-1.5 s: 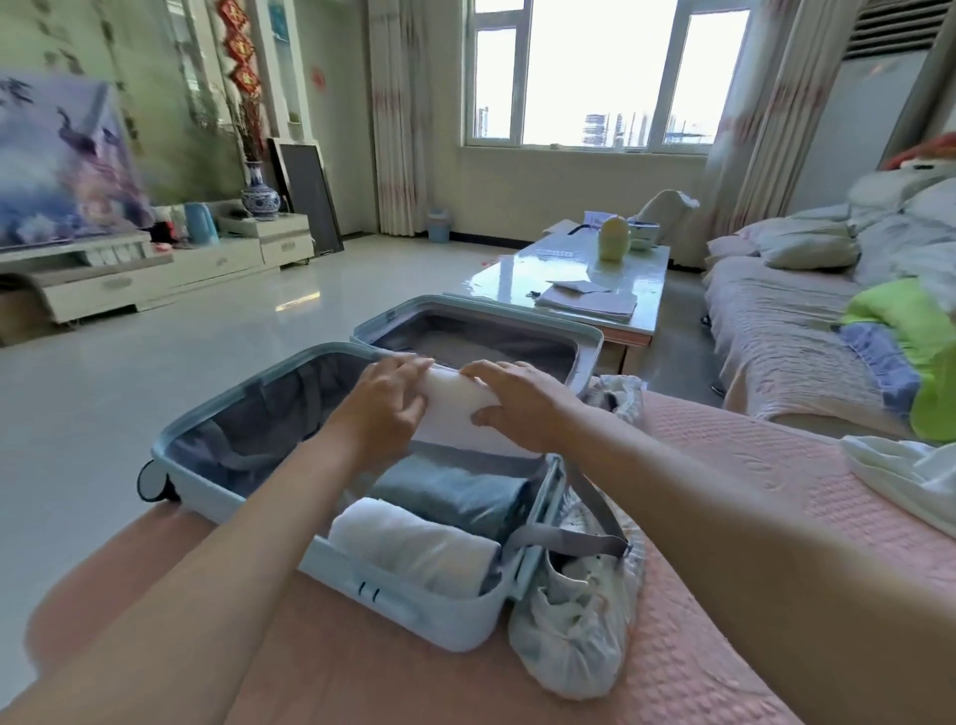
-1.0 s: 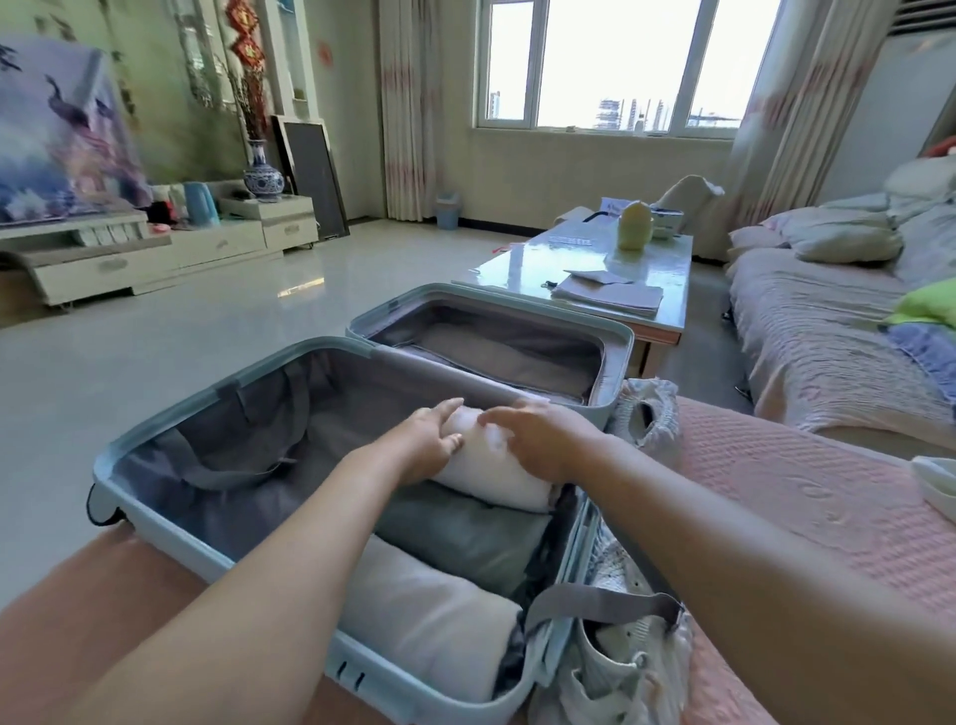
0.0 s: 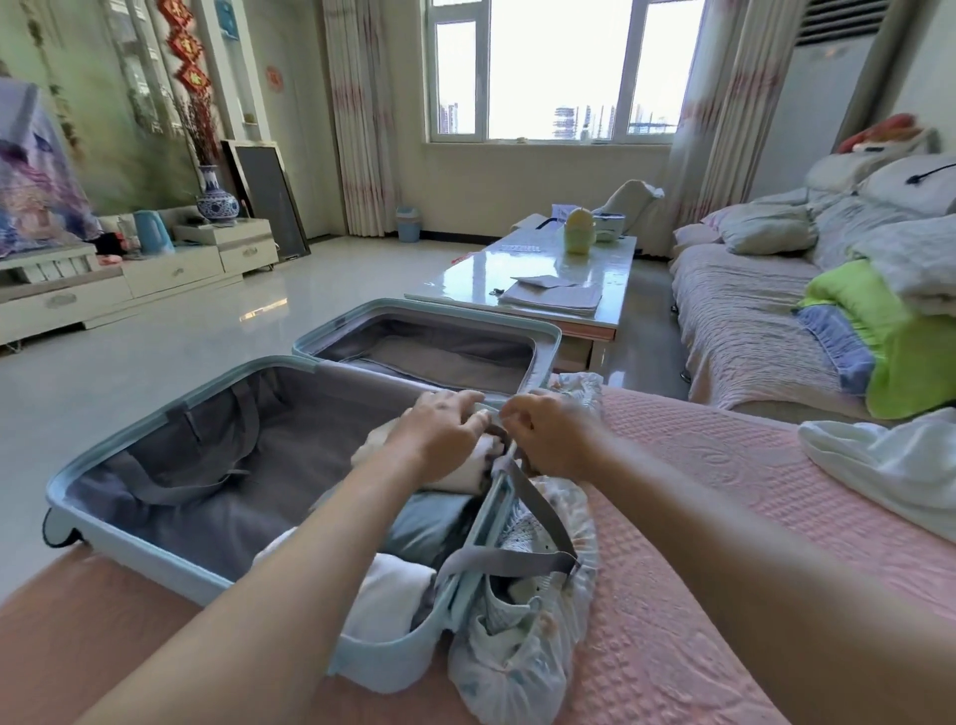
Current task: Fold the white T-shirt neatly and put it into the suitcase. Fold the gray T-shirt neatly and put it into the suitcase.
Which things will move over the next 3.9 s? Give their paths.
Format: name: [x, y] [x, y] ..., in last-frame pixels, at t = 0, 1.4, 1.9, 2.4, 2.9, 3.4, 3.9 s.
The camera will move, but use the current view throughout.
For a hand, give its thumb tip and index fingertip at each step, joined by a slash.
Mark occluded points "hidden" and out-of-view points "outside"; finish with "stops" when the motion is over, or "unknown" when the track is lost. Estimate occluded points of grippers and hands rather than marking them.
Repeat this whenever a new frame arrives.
left hand: [486, 409]/[484, 396] outside outside outside outside outside outside
right hand: [506, 415]/[498, 412] outside outside outside outside outside outside

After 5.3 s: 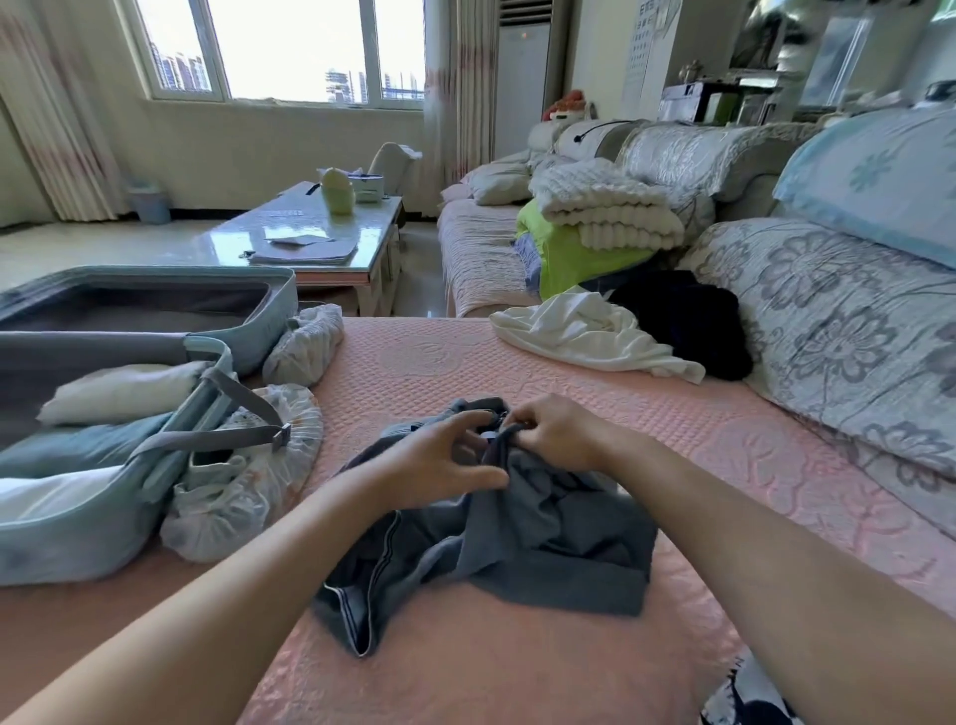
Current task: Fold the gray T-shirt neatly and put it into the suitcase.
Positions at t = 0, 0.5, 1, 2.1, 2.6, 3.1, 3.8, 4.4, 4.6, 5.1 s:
gray polo T-shirt: [493, 526] [467, 563] [468, 567] [485, 551] [459, 555] [435, 555] [436, 525] [443, 538] [421, 537] [383, 557]
left hand: [502, 478]/[500, 428] [394, 549]/[412, 570] [395, 464]/[420, 477] [479, 502]/[475, 480] [350, 453]/[359, 447] [307, 488]/[307, 479] [357, 385]/[393, 370] [422, 501]/[448, 496] [364, 481]/[392, 492] [369, 549]/[351, 506]
right hand: [516, 436]/[500, 446] [476, 493]/[482, 520] [522, 451]/[506, 438] [525, 467]/[495, 470] [495, 502]/[479, 485] [468, 488]/[469, 460] [497, 363]/[491, 358] [461, 489]/[467, 487] [452, 510]/[474, 526] [390, 505]/[416, 539]

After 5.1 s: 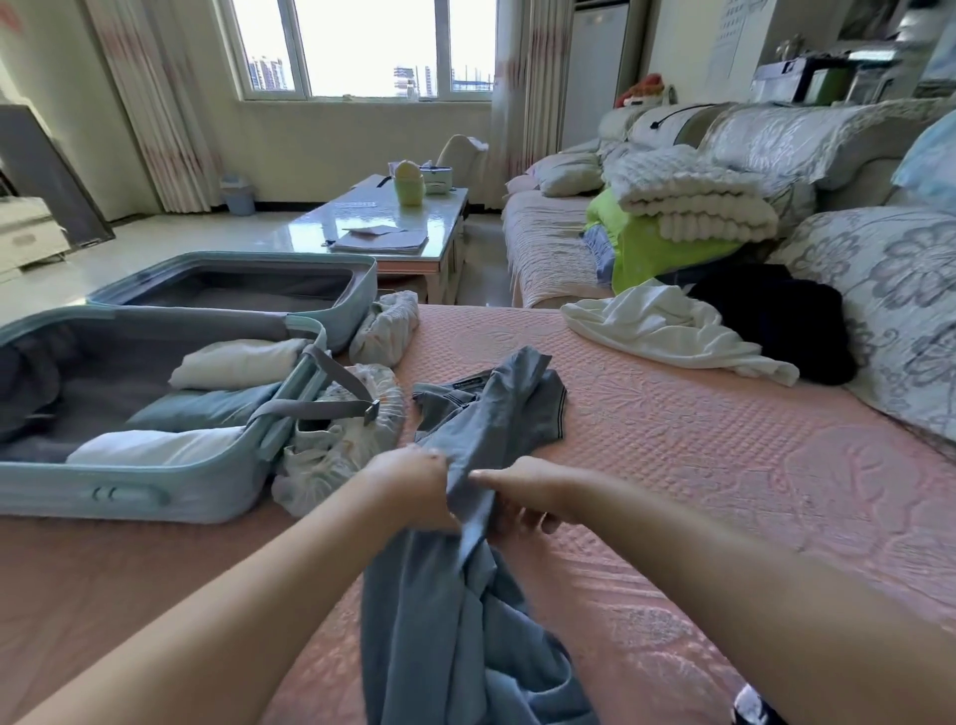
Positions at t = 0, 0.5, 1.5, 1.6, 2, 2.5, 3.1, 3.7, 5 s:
gray polo T-shirt: [466, 531] [516, 525] [584, 523] [579, 514] [576, 506] [640, 465] [608, 477] [584, 474] [594, 463]
left hand: [455, 522]/[436, 480] [549, 446]/[564, 440] [553, 466]/[560, 477] [546, 411]/[557, 419] [536, 393]/[520, 352] [623, 337]/[634, 313] [530, 392]/[512, 382] [517, 362]/[501, 346] [509, 408]/[526, 390]
right hand: [473, 482]/[496, 517] [590, 411]/[594, 407] [608, 477]/[610, 485] [619, 422]/[608, 429] [596, 387]/[599, 353] [729, 364]/[717, 358] [603, 405]/[600, 385] [627, 355]/[612, 343] [581, 409]/[579, 404]

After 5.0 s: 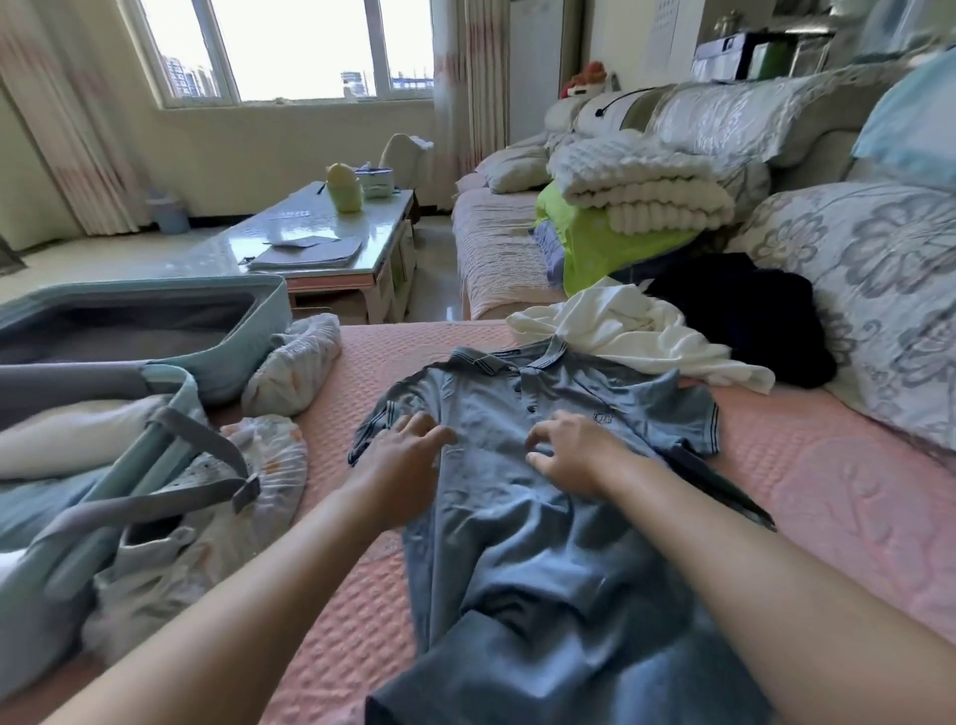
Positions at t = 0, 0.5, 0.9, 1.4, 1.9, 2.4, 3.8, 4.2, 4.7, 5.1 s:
gray polo T-shirt: [545, 523] [558, 568] [550, 546] [571, 539] [546, 549] [539, 538] [595, 514] [605, 504] [619, 492] [593, 493]
left hand: [434, 463]/[457, 436] outside/[437, 663] [474, 661]/[477, 652] [457, 662]/[487, 663] outside/[552, 613] [583, 613]/[579, 621] [707, 436]/[695, 435] [680, 397]/[675, 390] [681, 375]/[681, 374] [605, 395]/[614, 374]
right hand: [525, 456]/[524, 445] outside/[451, 672] [629, 554]/[598, 551] [641, 626]/[583, 611] [714, 670]/[699, 689] [730, 618]/[720, 638] [787, 441]/[759, 441] [732, 398]/[721, 382] [768, 397]/[774, 374] [693, 408]/[686, 391]

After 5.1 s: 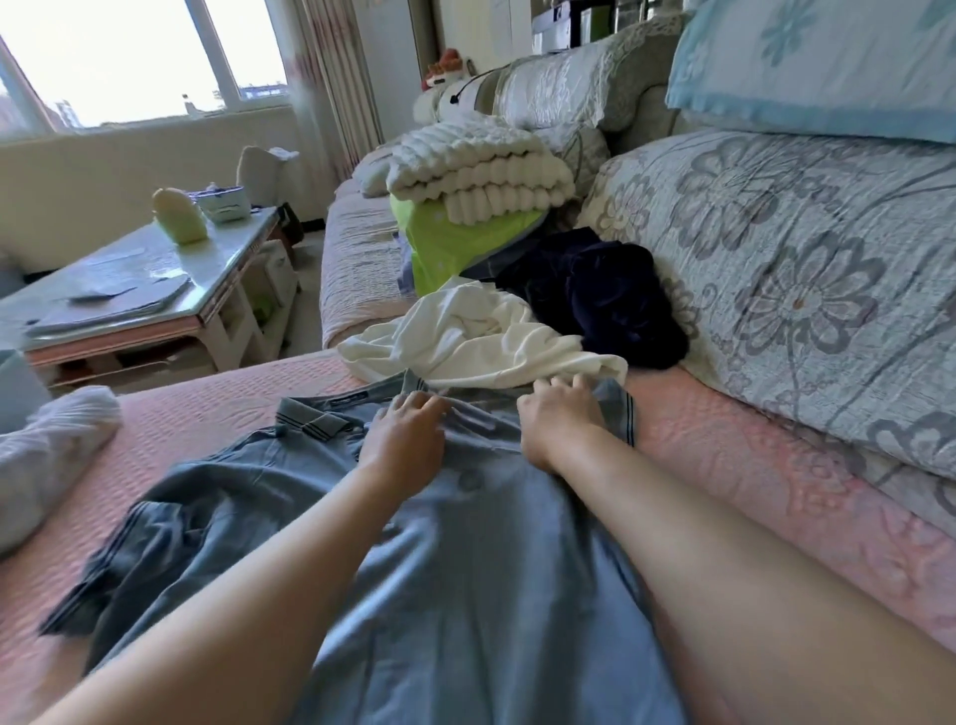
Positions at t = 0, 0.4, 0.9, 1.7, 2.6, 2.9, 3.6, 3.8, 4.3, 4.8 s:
gray polo T-shirt: [433, 561] [344, 600] [276, 645] [311, 604] [295, 651] outside outside outside outside outside
left hand: [435, 429]/[446, 400] [184, 502]/[198, 477] [47, 520]/[41, 541] [64, 554]/[88, 538] [124, 566]/[135, 528] outside/[9, 721] outside unknown
right hand: [535, 425]/[530, 404] [281, 480]/[272, 466] [115, 577]/[137, 510] [210, 475]/[168, 464] [239, 549]/[257, 493] outside/[132, 704] outside outside outside [538, 605]/[528, 602]

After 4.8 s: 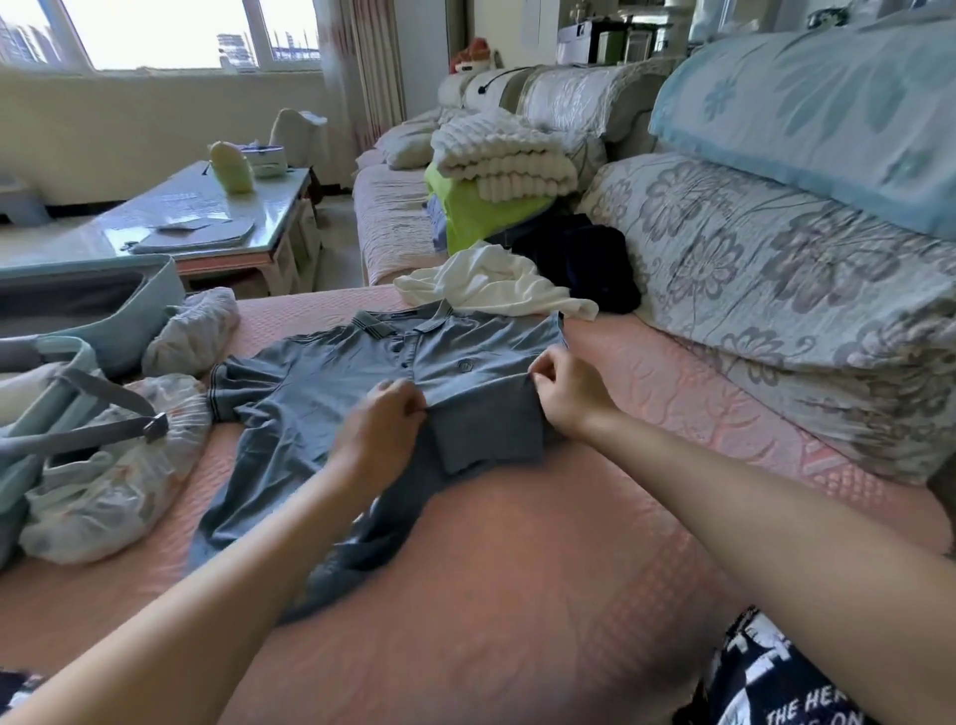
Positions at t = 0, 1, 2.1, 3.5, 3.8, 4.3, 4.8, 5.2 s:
gray polo T-shirt: [373, 426] [395, 399] [400, 363] [429, 448] [429, 451] [428, 454] [409, 451] [409, 444]
left hand: [416, 414]/[422, 412] [339, 381]/[361, 384] [350, 413]/[372, 403] [430, 426]/[449, 399] [385, 367]/[403, 364] [364, 393]/[373, 358] [309, 422]/[313, 419] [268, 382]/[276, 382]
right hand: [537, 373]/[533, 374] [475, 371]/[488, 368] [503, 399]/[458, 366] [521, 384]/[523, 365] [541, 351]/[534, 346] [513, 375]/[503, 364] [361, 390]/[351, 373] [354, 368]/[358, 364]

